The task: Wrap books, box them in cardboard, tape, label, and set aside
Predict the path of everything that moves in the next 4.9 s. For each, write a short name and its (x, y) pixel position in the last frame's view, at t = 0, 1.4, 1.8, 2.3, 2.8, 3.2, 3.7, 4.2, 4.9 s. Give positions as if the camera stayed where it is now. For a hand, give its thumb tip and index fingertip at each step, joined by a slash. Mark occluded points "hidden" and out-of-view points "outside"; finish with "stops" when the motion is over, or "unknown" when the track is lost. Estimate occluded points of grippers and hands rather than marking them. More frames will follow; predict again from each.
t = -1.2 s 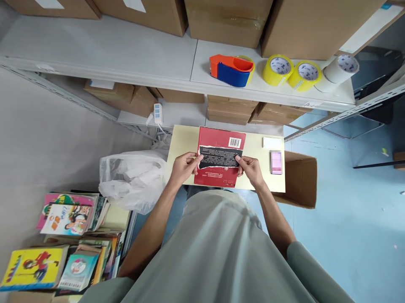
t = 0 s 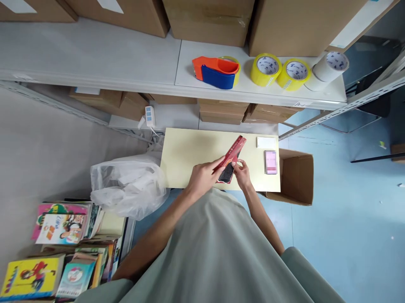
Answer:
red book: (230, 159) (185, 151) (182, 147) stops
white foam wrapping sheet: hidden hidden hidden (100, 186) (37, 200) (29, 192) (91, 172) (174, 165) (219, 161)
left hand: (224, 168)/(225, 157) (173, 154)/(174, 148) (145, 178)/(148, 171) (129, 183)/(137, 180) (84, 189)/(85, 180) (81, 191)/(79, 194) (85, 180)/(90, 179) (145, 152)/(146, 156) (186, 151)/(185, 155)
right hand: (233, 162)/(237, 161) (194, 156)/(195, 153) (183, 166)/(185, 165) (154, 175)/(156, 175) (93, 184)/(91, 183) (68, 164)/(93, 162) (142, 141)/(159, 145) (222, 152)/(226, 162) (249, 160)/(251, 166)

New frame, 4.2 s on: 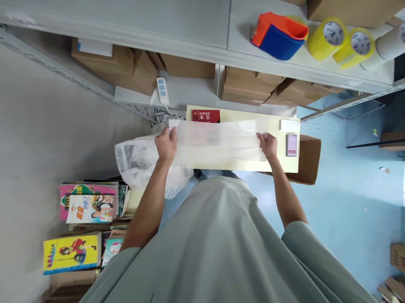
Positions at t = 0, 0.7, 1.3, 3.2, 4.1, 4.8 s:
red book: (206, 120) (206, 120) (206, 120) (210, 121) (246, 142) (243, 141)
white foam wrapping sheet: (217, 142) (251, 140) (249, 137) (263, 127) stops
left hand: (175, 128)/(175, 133) (211, 130)/(209, 134) (242, 143)/(233, 133) (210, 124)/(201, 128) (244, 146)/(238, 149) (242, 145)/(235, 147)
right hand: (257, 131)/(260, 141) (270, 142)/(271, 147) (244, 143)/(248, 134) (237, 134)/(226, 133) (261, 145)/(257, 150) (259, 145)/(258, 148)

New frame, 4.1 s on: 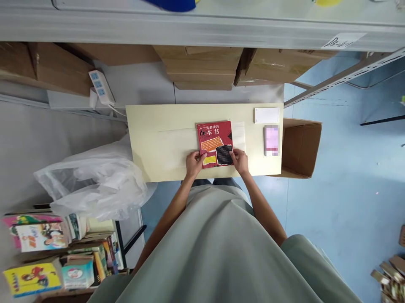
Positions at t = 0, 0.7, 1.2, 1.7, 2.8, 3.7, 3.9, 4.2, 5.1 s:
red book: (215, 144) (212, 143) (211, 143) (210, 143) (207, 142) (177, 150) (179, 151) (182, 151) (171, 144)
white foam wrapping sheet: (189, 143) (189, 143) (187, 153) (214, 147) (200, 146) (146, 163) (155, 161) (166, 157) (163, 145)
left hand: (208, 153)/(203, 156) (204, 152)/(199, 153) (202, 152)/(196, 151) (207, 152)/(197, 145) (217, 157)/(216, 152) (181, 173)/(183, 169) (178, 171)/(179, 170) (178, 166)/(176, 170) (157, 159)/(155, 146)
right hand: (230, 149)/(229, 152) (229, 148)/(231, 149) (238, 145)/(241, 148) (215, 146)/(213, 148) (214, 129)/(218, 123) (166, 133)/(168, 125) (169, 143)/(163, 136) (164, 144)/(161, 141) (187, 151)/(185, 137)

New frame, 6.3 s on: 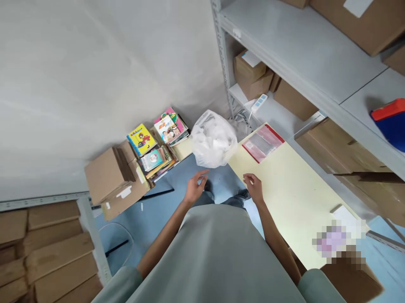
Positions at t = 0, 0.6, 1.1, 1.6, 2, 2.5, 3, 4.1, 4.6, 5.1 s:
folding cardboard box with white labels: (125, 190) (125, 190) (125, 190) (125, 190) (125, 190) (131, 192) (126, 192) (51, 172) (30, 227) (169, 248)
stack of plain cardboard sheets: (106, 175) (106, 175) (106, 175) (106, 175) (106, 175) (105, 175) (93, 173) (70, 184) (43, 198) (40, 209)
left hand: (207, 176)/(209, 172) (135, 203)/(141, 197) (116, 211)/(122, 205) (117, 210)/(122, 206) (114, 198)/(120, 198) (112, 188)/(120, 189) (104, 186)/(110, 189) (87, 197)/(90, 197) (91, 180)/(96, 177) (133, 189)/(136, 175)
right hand: (244, 176)/(243, 176) (168, 195)/(173, 194) (130, 206)/(142, 205) (134, 201)/(141, 200) (142, 197)/(148, 197) (148, 194)/(151, 195) (141, 195)/(148, 195) (90, 196)/(107, 181) (86, 261)/(109, 252) unknown

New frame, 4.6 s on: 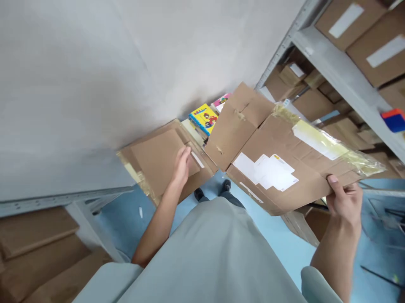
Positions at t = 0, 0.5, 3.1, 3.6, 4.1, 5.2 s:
folding cardboard box with white labels: (282, 156) (312, 188) (355, 154) (359, 152) (347, 151) (365, 152)
stack of plain cardboard sheets: (163, 162) (203, 164) hidden hidden hidden hidden
left hand: (189, 150)/(187, 148) (277, 147)/(271, 137) (351, 127)/(337, 124) (356, 130)/(347, 124) (350, 130)/(344, 127) (355, 130)/(353, 129)

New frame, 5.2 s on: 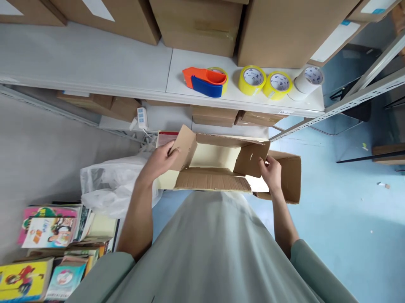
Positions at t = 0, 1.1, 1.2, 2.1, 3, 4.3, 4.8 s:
folding cardboard box with white labels: (216, 160) (221, 163) (221, 161) (221, 169) (219, 172) (213, 174) (215, 165)
left hand: (178, 150)/(173, 151) (183, 154)/(186, 156) (184, 151)/(186, 154) (207, 168)/(205, 156) (191, 172)/(191, 161) (191, 166)/(193, 163) (197, 167)/(192, 153)
right hand: (258, 157)/(262, 166) (261, 158)/(266, 166) (262, 156)/(267, 164) (252, 159)/(252, 152) (251, 149)/(249, 154) (242, 194)/(234, 184) (237, 169)/(243, 158)

